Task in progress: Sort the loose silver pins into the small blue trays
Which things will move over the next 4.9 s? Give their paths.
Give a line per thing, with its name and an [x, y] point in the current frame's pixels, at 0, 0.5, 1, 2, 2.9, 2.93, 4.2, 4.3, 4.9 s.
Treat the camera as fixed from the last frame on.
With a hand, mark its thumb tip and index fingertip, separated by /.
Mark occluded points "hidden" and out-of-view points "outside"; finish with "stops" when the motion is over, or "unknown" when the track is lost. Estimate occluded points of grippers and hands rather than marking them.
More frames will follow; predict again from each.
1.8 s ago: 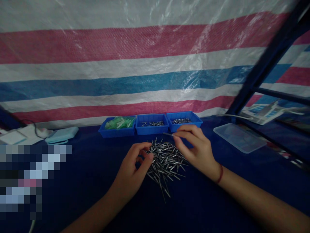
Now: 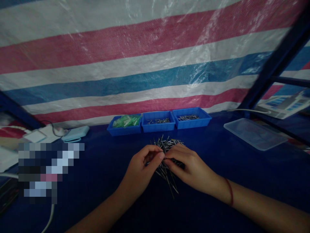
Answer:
silver pin: [164, 157] [164, 157] [164, 156] [186, 129] hidden hidden hidden hidden hidden
left hand: [162, 154]/[162, 154] [162, 155]/[165, 155] [162, 154]/[165, 154] [160, 152]/[161, 146] [155, 173]/[154, 172] [154, 172]/[154, 172] [163, 158]/[165, 159] stops
right hand: [167, 161]/[165, 166] [167, 162]/[166, 169] [167, 160]/[165, 163] [188, 131]/[188, 136] [180, 141]/[177, 139] [179, 142]/[176, 141] [167, 163]/[170, 173] [167, 163]/[169, 172] [167, 164]/[164, 168]

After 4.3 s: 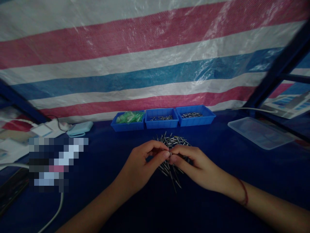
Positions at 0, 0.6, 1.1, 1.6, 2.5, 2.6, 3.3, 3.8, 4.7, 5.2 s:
silver pin: [170, 154] [169, 153] [171, 149] [184, 148] hidden hidden hidden hidden hidden hidden
silver pin: hidden hidden hidden hidden [157, 155] [156, 151] [170, 154] [171, 153] [177, 128] hidden
left hand: [167, 153]/[170, 153] [167, 152]/[169, 152] [165, 152]/[167, 151] [167, 153]/[170, 151] [154, 156]/[153, 159] [153, 152]/[153, 155] [169, 156]/[171, 159] [172, 157]/[172, 158] [167, 152]/[164, 148] [157, 146]/[159, 147]
right hand: [171, 157]/[173, 167] [171, 159]/[168, 163] [174, 153]/[171, 156] [182, 147]/[184, 156] [188, 134]/[185, 137] [183, 140]/[180, 145] [172, 153]/[171, 155] [174, 152]/[172, 153] [185, 131]/[182, 136] [195, 123]/[194, 124]

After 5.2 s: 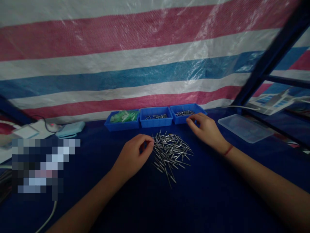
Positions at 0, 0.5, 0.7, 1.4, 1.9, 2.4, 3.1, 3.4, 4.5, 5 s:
silver pin: hidden hidden [153, 143] [164, 145] [166, 149] [163, 151] [164, 149] [172, 120] hidden hidden
silver pin: hidden hidden hidden hidden hidden hidden hidden hidden [150, 140] [163, 145]
left hand: [151, 144]/[153, 145] [148, 143]/[153, 141] [150, 144]/[150, 144] [165, 150]/[165, 148] [168, 152]/[171, 154] [169, 155]/[170, 160] [163, 153]/[164, 150] [162, 150]/[157, 137] [146, 139]/[147, 142] [162, 146]/[164, 153]
right hand: [187, 121]/[187, 122] [173, 138]/[171, 140] [171, 142]/[169, 145] [168, 148]/[165, 149] [168, 148]/[165, 149] [167, 152]/[164, 154] [169, 150]/[167, 151] [178, 125]/[176, 130] [172, 142]/[169, 144] [168, 148]/[163, 143]

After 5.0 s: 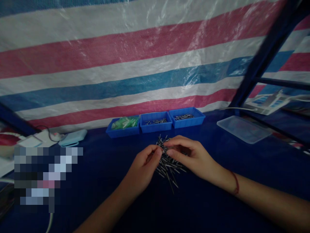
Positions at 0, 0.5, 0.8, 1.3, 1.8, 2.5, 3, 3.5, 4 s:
silver pin: [163, 149] [167, 153] [167, 153] [164, 150] [170, 145] hidden hidden hidden hidden
left hand: [163, 150]/[165, 157] [168, 154]/[172, 156] [168, 155]/[171, 163] [165, 153]/[166, 152] [160, 150]/[160, 149] [156, 149]/[157, 142] [158, 152]/[159, 145] [159, 153]/[162, 146] [165, 156]/[167, 151]
right hand: [168, 151]/[163, 148] [170, 152]/[165, 151] [170, 153]/[169, 153] [170, 153]/[168, 153] [171, 146]/[170, 147] [173, 141]/[170, 140] [176, 145]/[168, 145] [180, 145]/[177, 146] [167, 154]/[165, 157]

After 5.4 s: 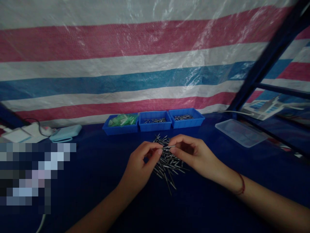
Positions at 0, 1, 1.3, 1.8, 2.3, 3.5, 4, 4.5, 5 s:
silver pin: hidden hidden hidden hidden [159, 153] [163, 152] [167, 146] [186, 126] hidden
left hand: [160, 152]/[162, 149] [152, 148]/[156, 147] [154, 155]/[158, 153] [157, 157]/[158, 157] [155, 150]/[157, 154] [159, 151]/[161, 150] [159, 150]/[160, 149] [161, 152]/[162, 147] [147, 151]/[151, 149]
right hand: [170, 149]/[168, 147] [189, 124]/[185, 121] [179, 137]/[174, 135] [173, 148]/[169, 148] [166, 160]/[162, 159] [166, 156]/[160, 157] [173, 147]/[170, 146] [187, 126]/[186, 129] [190, 123]/[188, 120]

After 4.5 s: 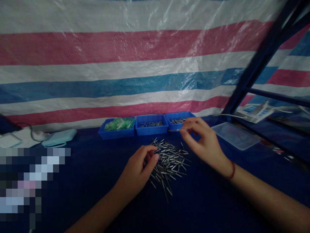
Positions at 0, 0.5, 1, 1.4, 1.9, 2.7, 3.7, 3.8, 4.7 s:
silver pin: hidden hidden [149, 157] [147, 152] [162, 157] [161, 157] [185, 122] hidden hidden
left hand: [157, 156]/[159, 152] [144, 155]/[147, 154] [145, 157]/[146, 158] [144, 152]/[145, 154] [162, 158]/[166, 160] [163, 160]/[161, 159] [145, 146]/[149, 147] [145, 146]/[147, 146] [145, 150]/[147, 153]
right hand: [183, 130]/[181, 133] [186, 127]/[184, 123] [173, 144]/[168, 139] [171, 148]/[166, 145] [166, 157]/[163, 156] [166, 157]/[162, 156] [187, 124]/[185, 123] [185, 128]/[182, 128] [168, 151]/[162, 151]

